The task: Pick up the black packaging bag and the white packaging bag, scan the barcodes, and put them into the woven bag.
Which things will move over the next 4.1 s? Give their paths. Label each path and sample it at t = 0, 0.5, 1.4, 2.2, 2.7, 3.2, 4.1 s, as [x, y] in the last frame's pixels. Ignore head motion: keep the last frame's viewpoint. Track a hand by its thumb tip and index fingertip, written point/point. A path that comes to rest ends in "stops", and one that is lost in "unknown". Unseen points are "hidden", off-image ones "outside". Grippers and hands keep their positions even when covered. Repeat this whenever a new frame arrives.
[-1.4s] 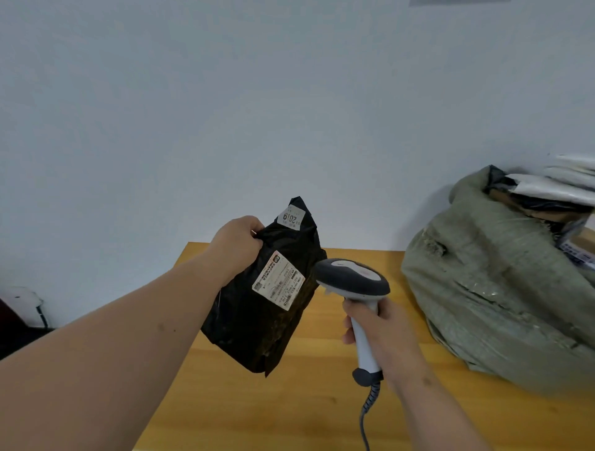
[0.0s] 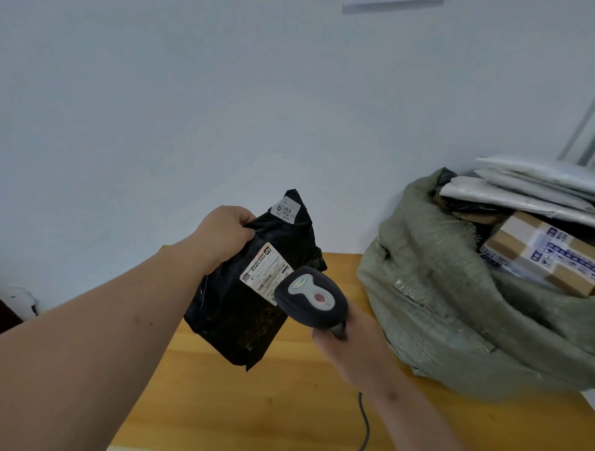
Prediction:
black packaging bag: [257, 282] [299, 216] [567, 170] [545, 165] stops
handheld barcode scanner: [316, 303] [383, 273] [568, 246] [375, 242] [296, 263] [293, 268] [281, 277]
left hand: [249, 232]/[261, 233] [290, 170]/[304, 174] outside [333, 197]/[334, 175] [243, 275]/[242, 260] [249, 279]/[251, 259] [241, 273]/[241, 278]
right hand: [315, 331]/[317, 324] [366, 284]/[368, 290] [550, 255]/[558, 243] [362, 249]/[361, 243] [287, 266]/[290, 269] [286, 271]/[287, 272] [272, 279]/[275, 280]

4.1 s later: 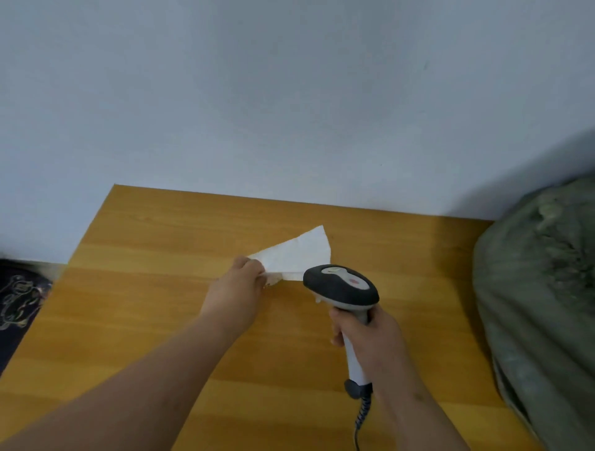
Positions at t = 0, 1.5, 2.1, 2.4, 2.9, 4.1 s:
white packaging bag: [296, 255] [345, 351] [403, 382] [476, 350] outside hidden
left hand: [261, 270]/[260, 278] outside outside outside unknown

